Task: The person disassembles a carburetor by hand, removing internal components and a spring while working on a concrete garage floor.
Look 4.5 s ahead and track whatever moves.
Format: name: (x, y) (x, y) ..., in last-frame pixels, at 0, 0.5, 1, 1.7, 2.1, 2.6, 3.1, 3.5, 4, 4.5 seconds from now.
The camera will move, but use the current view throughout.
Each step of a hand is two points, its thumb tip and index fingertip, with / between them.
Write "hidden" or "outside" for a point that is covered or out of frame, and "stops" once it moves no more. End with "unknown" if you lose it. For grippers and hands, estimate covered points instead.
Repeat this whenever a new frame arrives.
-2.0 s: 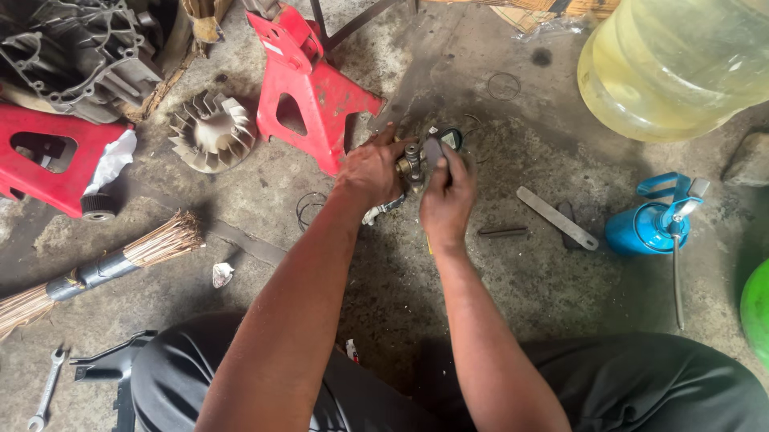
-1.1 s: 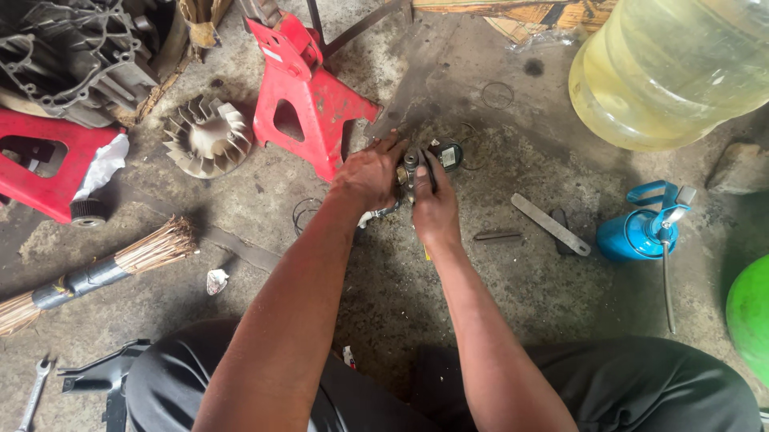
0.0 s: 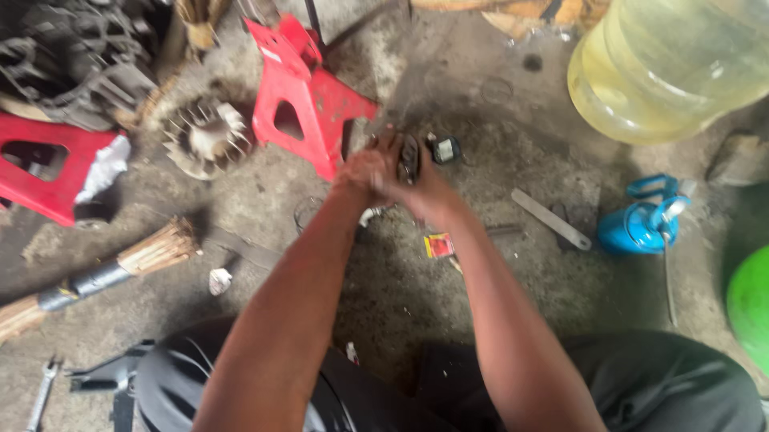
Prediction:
metal valve body with gauge (carburetor assembly): (407, 166) (408, 170) (407, 153) (423, 186) (428, 184) (427, 179) (424, 175) (420, 178) (422, 176) (422, 184)
dark gray abrasive strip: (413, 157) (415, 166) (417, 144) (443, 185) (462, 173) (438, 163) (438, 176) (435, 172) (432, 171) (435, 190)
left hand: (387, 194)/(395, 137) (387, 193)/(395, 136) (383, 197)/(396, 142) (398, 204)/(422, 145) (401, 201)/(424, 146) (400, 205)/(422, 151) (401, 200)/(420, 141) (400, 205)/(421, 144) (399, 212)/(419, 144) (403, 210)/(413, 144)
right hand: (370, 194)/(421, 133) (369, 181)/(420, 122) (363, 157)/(415, 124) (451, 206)/(447, 183) (452, 186)/(457, 172) (445, 170)/(437, 162) (452, 168)/(436, 159) (438, 161)/(422, 163) (447, 168)/(431, 162) (446, 157)/(431, 147)

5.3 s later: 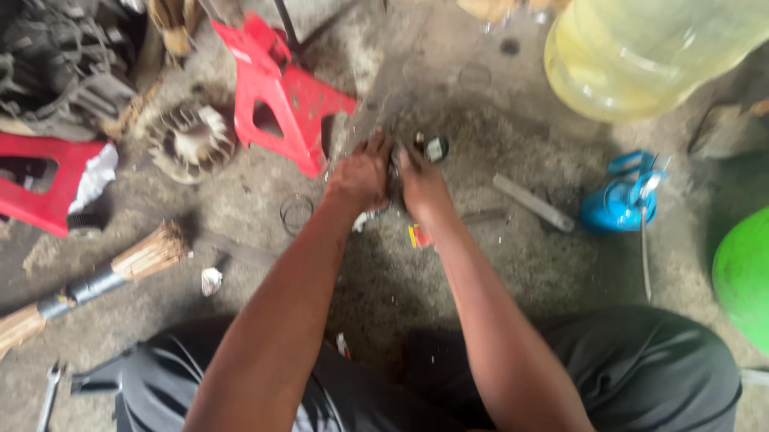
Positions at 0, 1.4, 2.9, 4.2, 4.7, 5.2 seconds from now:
dark gray abrasive strip: (400, 162) (425, 157) (412, 154) (409, 157) (416, 152) (410, 154)
left hand: (380, 201)/(389, 139) (384, 179)/(377, 130) (381, 194)/(375, 141) (390, 188)/(378, 153) (388, 185)/(382, 146) (386, 188)/(377, 145)
right hand: (410, 153)/(405, 152) (390, 141)/(399, 132) (389, 148)/(404, 144) (394, 159)/(402, 153) (390, 161)/(398, 153) (395, 159)/(403, 148)

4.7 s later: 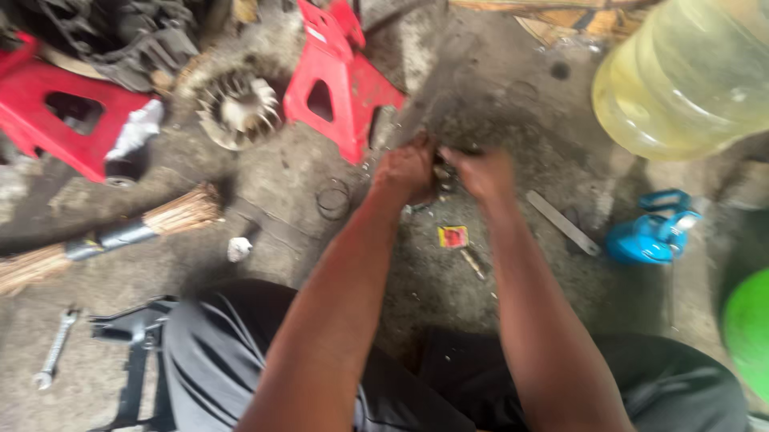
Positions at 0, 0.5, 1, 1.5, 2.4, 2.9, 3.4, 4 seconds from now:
dark gray abrasive strip: (464, 154) (457, 155) (469, 157) (510, 172) (469, 146) (475, 152) (463, 145) (471, 147)
left hand: (430, 181)/(430, 143) (428, 184)/(425, 142) (422, 178)/(420, 156) (409, 191)/(450, 150) (459, 186)/(447, 144) (451, 191)/(447, 148) (456, 187)/(447, 154) (456, 192)/(447, 147)
right hand: (438, 158)/(444, 153) (442, 158)/(450, 149) (440, 153)/(447, 155) (503, 176)/(499, 172) (463, 157)/(459, 145) stops

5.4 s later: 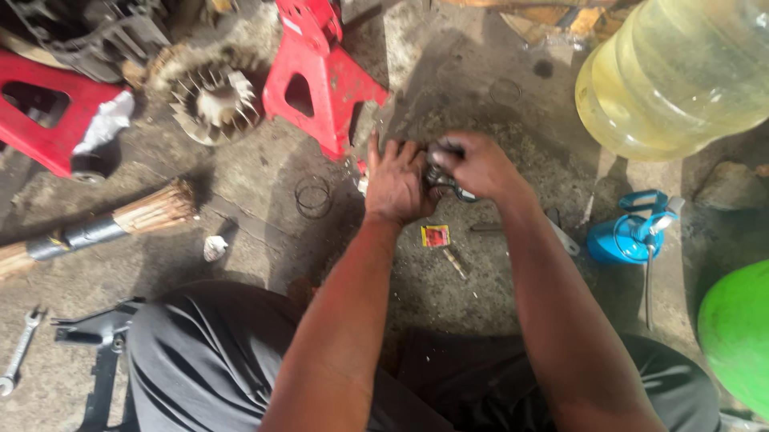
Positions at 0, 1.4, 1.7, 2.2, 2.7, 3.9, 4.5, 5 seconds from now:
dark gray abrasive strip: (447, 149) (445, 153) (435, 164) (442, 151) (437, 157) (446, 159) (441, 167) (447, 161)
right hand: (439, 160)/(442, 154) (449, 164)/(436, 155) (450, 164)/(430, 155) (452, 164)/(437, 153) (451, 161)/(432, 152) (452, 166)/(437, 158) (452, 171)/(437, 164) (448, 162)/(441, 155)

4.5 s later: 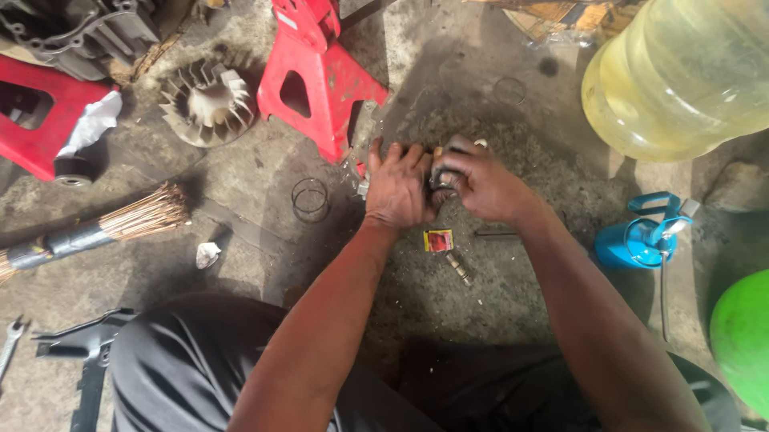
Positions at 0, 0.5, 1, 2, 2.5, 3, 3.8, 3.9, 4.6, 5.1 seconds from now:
dark gray abrasive strip: (442, 170) (449, 163) (461, 151) (438, 166) (448, 151) (455, 155) (470, 148) (447, 163) (456, 143) (467, 147)
right hand: (454, 174)/(438, 167) (450, 165)/(442, 158) (460, 163)/(453, 156) (449, 160)/(437, 149) (453, 167)/(435, 158) (457, 160)/(447, 151) stops

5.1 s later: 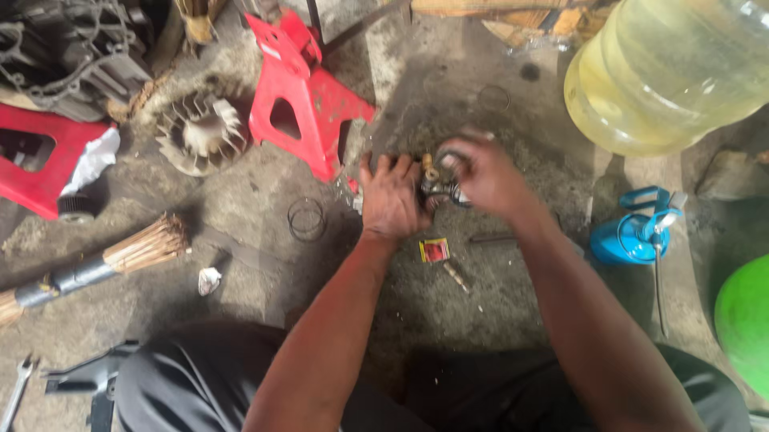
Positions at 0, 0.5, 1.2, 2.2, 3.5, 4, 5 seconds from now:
dark gray abrasive strip: (451, 155) (446, 154) (450, 154) (443, 172) (429, 167) (424, 171) (422, 170)
left hand: (431, 199)/(415, 164) (432, 202)/(417, 168) (436, 200)/(416, 160) (422, 211)/(416, 166) (411, 203)/(418, 168) (410, 210)/(416, 168) (405, 204)/(410, 173)
right hand: (442, 164)/(433, 156) (446, 168)/(432, 158) (445, 165)/(430, 155) (435, 174)/(430, 164) (441, 165)/(425, 158) (447, 169)/(423, 160) (436, 171)/(417, 169)

